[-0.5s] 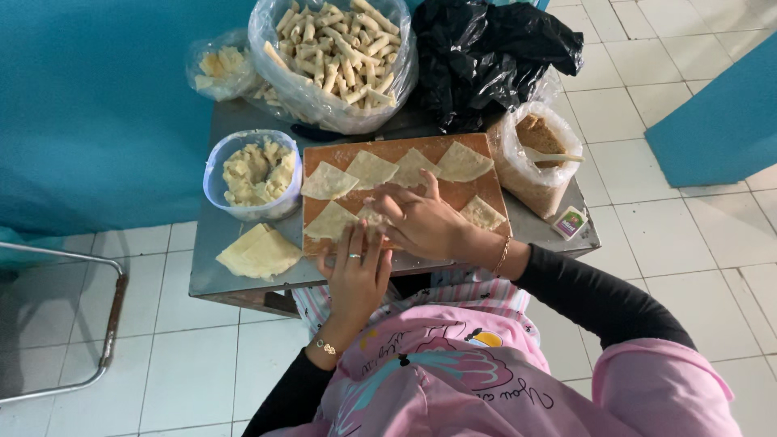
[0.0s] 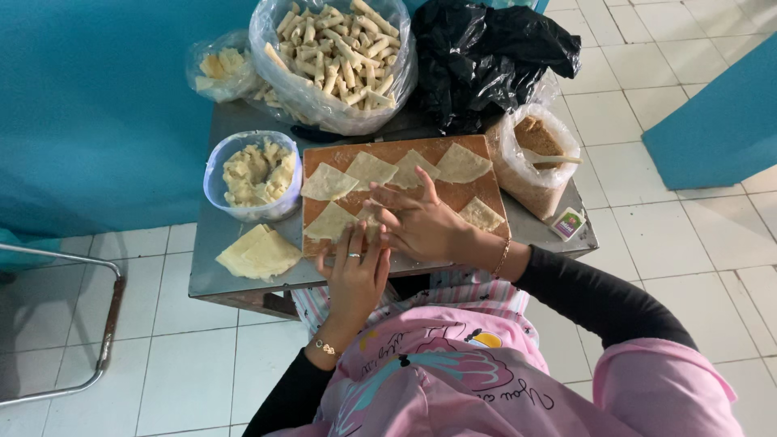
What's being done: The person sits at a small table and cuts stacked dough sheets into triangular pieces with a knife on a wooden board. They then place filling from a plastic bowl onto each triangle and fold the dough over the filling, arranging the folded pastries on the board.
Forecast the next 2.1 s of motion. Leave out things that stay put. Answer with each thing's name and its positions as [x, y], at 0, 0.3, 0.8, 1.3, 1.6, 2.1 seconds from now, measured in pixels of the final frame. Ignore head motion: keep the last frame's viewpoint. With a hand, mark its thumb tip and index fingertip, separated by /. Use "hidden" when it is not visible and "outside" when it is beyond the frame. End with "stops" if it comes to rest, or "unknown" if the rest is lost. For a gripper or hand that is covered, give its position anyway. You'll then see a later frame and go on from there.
left hand: [388, 252]/[380, 227] [388, 254]/[381, 227] [394, 265]/[384, 233] [397, 266]/[388, 236] stops
right hand: [382, 236]/[370, 204] [383, 220]/[375, 189] [259, 179]/[260, 158] [260, 173]/[266, 160] [262, 188]/[264, 173] [276, 210]/[270, 186]

